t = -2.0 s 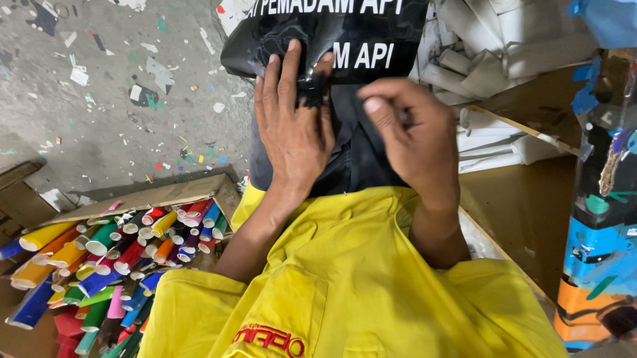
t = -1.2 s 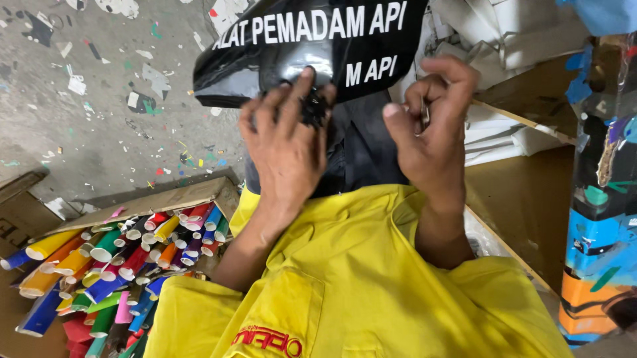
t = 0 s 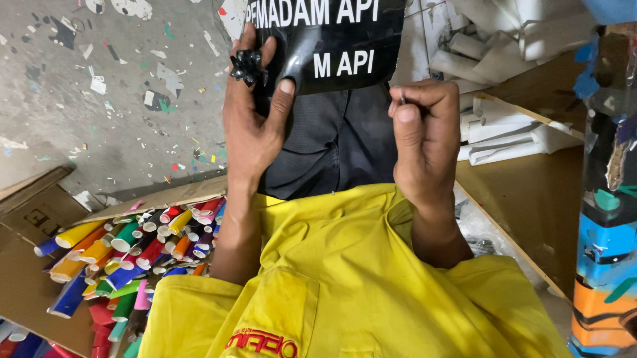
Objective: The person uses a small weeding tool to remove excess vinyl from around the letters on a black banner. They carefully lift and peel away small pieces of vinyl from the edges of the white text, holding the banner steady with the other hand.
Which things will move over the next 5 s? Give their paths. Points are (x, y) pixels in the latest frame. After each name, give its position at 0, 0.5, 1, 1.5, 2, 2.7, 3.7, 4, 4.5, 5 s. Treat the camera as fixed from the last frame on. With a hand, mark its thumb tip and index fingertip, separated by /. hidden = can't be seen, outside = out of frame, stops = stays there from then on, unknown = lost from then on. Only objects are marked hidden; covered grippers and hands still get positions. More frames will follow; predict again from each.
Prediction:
black vinyl sheet with white lettering: (320, 42) (312, 46) (300, 45) (303, 47) (300, 45) (301, 44) (302, 40) (301, 40) (307, 38) (297, 36)
purple craft knife: (403, 101) (385, 110) (351, 110) (352, 112) (356, 114) (339, 102) (340, 93) (340, 92) (351, 80) (349, 105)
crumpled wad of black vinyl scraps: (246, 67) (241, 67) (245, 68) (246, 68) (244, 67) (244, 59) (240, 56) (241, 55) (243, 55) (267, 66)
left hand: (288, 84)/(268, 46) (278, 81)/(263, 44) (276, 80)/(265, 44) (276, 79)/(264, 43) (275, 79)/(263, 43) (287, 75)/(265, 44) (292, 67)/(249, 32) (292, 66)/(244, 30) (289, 65)/(263, 40) (297, 86)/(269, 42)
right hand: (403, 106)/(402, 104) (363, 103)/(374, 91) (301, 91)/(307, 83) (301, 91)/(306, 81) (299, 87)/(296, 71) (311, 85)/(310, 69) (321, 80)/(317, 68) (325, 85)/(321, 71) (343, 81)/(342, 69) (284, 94)/(279, 79)

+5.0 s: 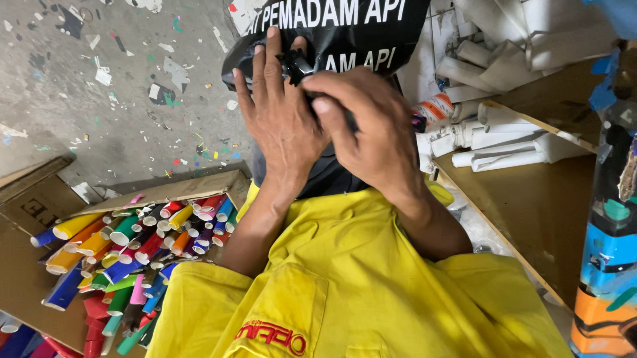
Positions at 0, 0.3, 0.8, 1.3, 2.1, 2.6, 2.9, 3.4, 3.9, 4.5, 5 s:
black vinyl sheet with white lettering: (328, 38) (329, 38) (337, 37) (339, 34) (347, 39) stops
purple craft knife: (383, 111) (384, 114) (399, 138) (404, 135) (395, 110) (390, 109) (391, 112) (392, 115) (390, 112) (383, 102) (379, 86)
crumpled wad of black vinyl scraps: (296, 66) (290, 64) (286, 67) (269, 67) (289, 63) (286, 63) (287, 63) (288, 63) (289, 60) (291, 55) (291, 49)
left hand: (324, 87)/(299, 42) (327, 87)/(298, 43) (302, 78)/(297, 37) (304, 76)/(290, 38) (321, 77)/(311, 44) (319, 74)/(311, 43) (320, 74)/(312, 43) (321, 73)/(313, 42) (323, 71)/(315, 39) (325, 69)/(313, 40) (337, 67)/(312, 39)
right hand: (318, 96)/(315, 82) (319, 112)/(305, 75) (338, 127)/(339, 77) (328, 136)/(345, 73) (359, 85)/(362, 74) (351, 85)/(354, 75) (349, 85)/(354, 75) (349, 83)/(348, 70) (348, 82)/(349, 69) (357, 77)/(356, 62) (362, 75)/(360, 62)

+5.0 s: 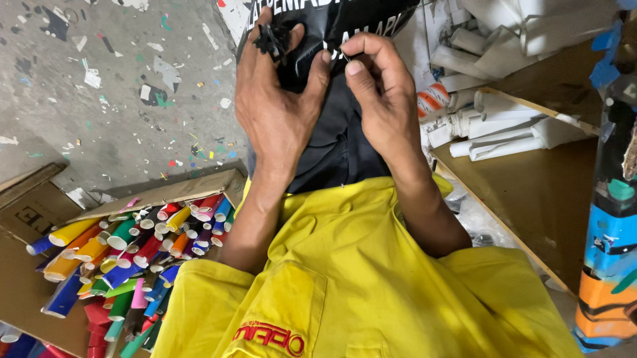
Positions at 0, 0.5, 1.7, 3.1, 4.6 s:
black vinyl sheet with white lettering: (326, 25) (325, 22) (312, 12) (313, 18) (306, 36)
purple craft knife: (366, 76) (376, 74) (341, 81) (379, 109) (394, 66)
crumpled wad of black vinyl scraps: (273, 40) (268, 40) (288, 48) (249, 63) (305, 98)
left hand: (322, 57)/(294, 28) (319, 54)/(289, 30) (310, 62)/(287, 21) (296, 77)/(253, 28) (297, 86)/(320, 68)
right hand: (348, 64)/(346, 50) (337, 70)/(361, 25) (315, 48)/(320, 37) (346, 83)/(357, 54) (341, 71)/(333, 45)

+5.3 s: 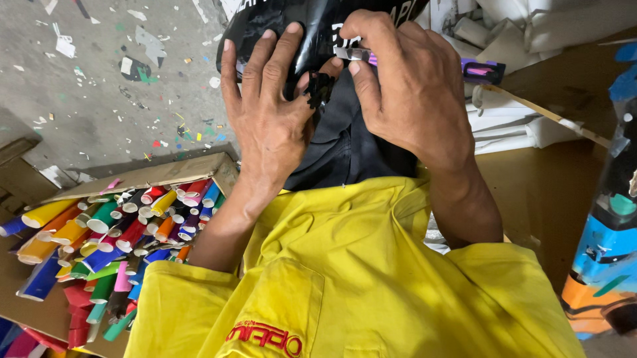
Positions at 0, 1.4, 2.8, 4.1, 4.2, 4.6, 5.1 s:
purple craft knife: (418, 63) (427, 53) (416, 60) (389, 47) (389, 47) (387, 38) (427, 46)
crumpled wad of black vinyl scraps: (317, 88) (334, 84) (334, 77) stops
left hand: (305, 78)/(336, 55) (313, 75)/(337, 51) (314, 78)/(327, 56) (318, 78)/(320, 67) (317, 78)/(321, 65) (316, 78)/(337, 46) (317, 84)/(340, 40)
right hand: (360, 61)/(355, 35) (364, 60)/(358, 24) (357, 50)/(349, 40) (365, 41)/(357, 27) (367, 42)/(360, 25) (368, 36)/(369, 17) (425, 58)/(432, 40)

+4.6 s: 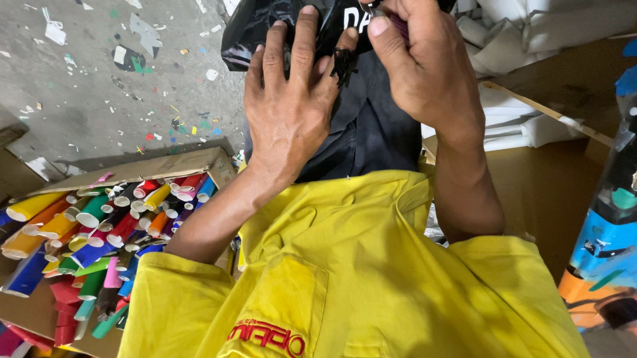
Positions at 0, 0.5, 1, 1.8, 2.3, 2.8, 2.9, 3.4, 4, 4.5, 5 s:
black vinyl sheet with white lettering: (326, 16) (331, 12) (341, 4) outside outside outside (213, 15) outside outside outside outside
purple craft knife: (400, 25) (444, 32) (416, 113) (424, 97) (421, 100) (465, 134) (529, 155) outside (382, 69) (349, 78) (352, 108)
crumpled wad of black vinyl scraps: (343, 66) (342, 63) (334, 61) (272, 79) (272, 76) (193, 124) (216, 117) (215, 61) (169, 73) (173, 71) (278, 80)
left hand: (325, 66)/(347, 33) (325, 73)/(352, 26) (328, 71)/(351, 20) (302, 83)/(282, 37) (304, 81)/(291, 45) (245, 103)/(197, 77) (251, 104)/(210, 71) (298, 64)/outside (256, 67)/(145, 16) (259, 69)/(157, 12) (307, 79)/(311, 54)
right hand: (380, 22)/(381, 3) (442, 45)/(450, 26) (354, 102)/(345, 67) (342, 88)/(354, 28) (343, 107)/(374, 21) (428, 129)/(439, 112) (498, 129)/(514, 119) outside (288, 72)/(285, 2) (287, 69)/(294, 56) (306, 94)/(304, 78)

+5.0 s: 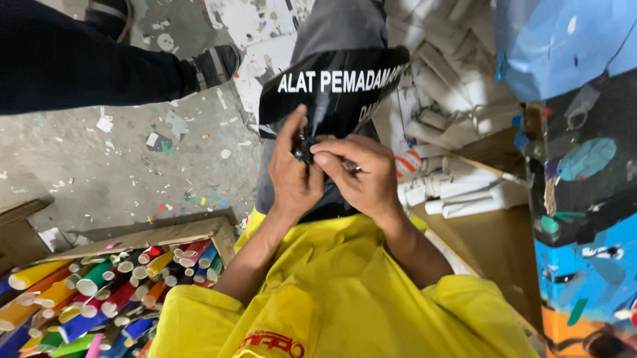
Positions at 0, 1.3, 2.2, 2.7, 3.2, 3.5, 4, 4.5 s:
black vinyl sheet with white lettering: (330, 94) (301, 98) (302, 104) (331, 79) (350, 74) (362, 68) (368, 62) (353, 50)
purple craft knife: (350, 165) (356, 143) (364, 115) (399, 156) (357, 154) (475, 170) outside hidden
crumpled wad of black vinyl scraps: (304, 149) (314, 147) (303, 150) (287, 126) (338, 140) (456, 156) outside hidden
left hand: (321, 149)/(324, 135) (323, 167)/(319, 145) (297, 155)/(313, 141) (274, 125)/(292, 132) (338, 138)/(339, 126) (337, 126)/(344, 101) (349, 108)/(319, 65) (329, 100)/(296, 58)
right hand: (322, 156)/(321, 147) (327, 148)/(324, 134) (355, 122)/(360, 95) (399, 105)/(398, 90) (331, 150)/(338, 124) (400, 152)/(408, 141) outside outside

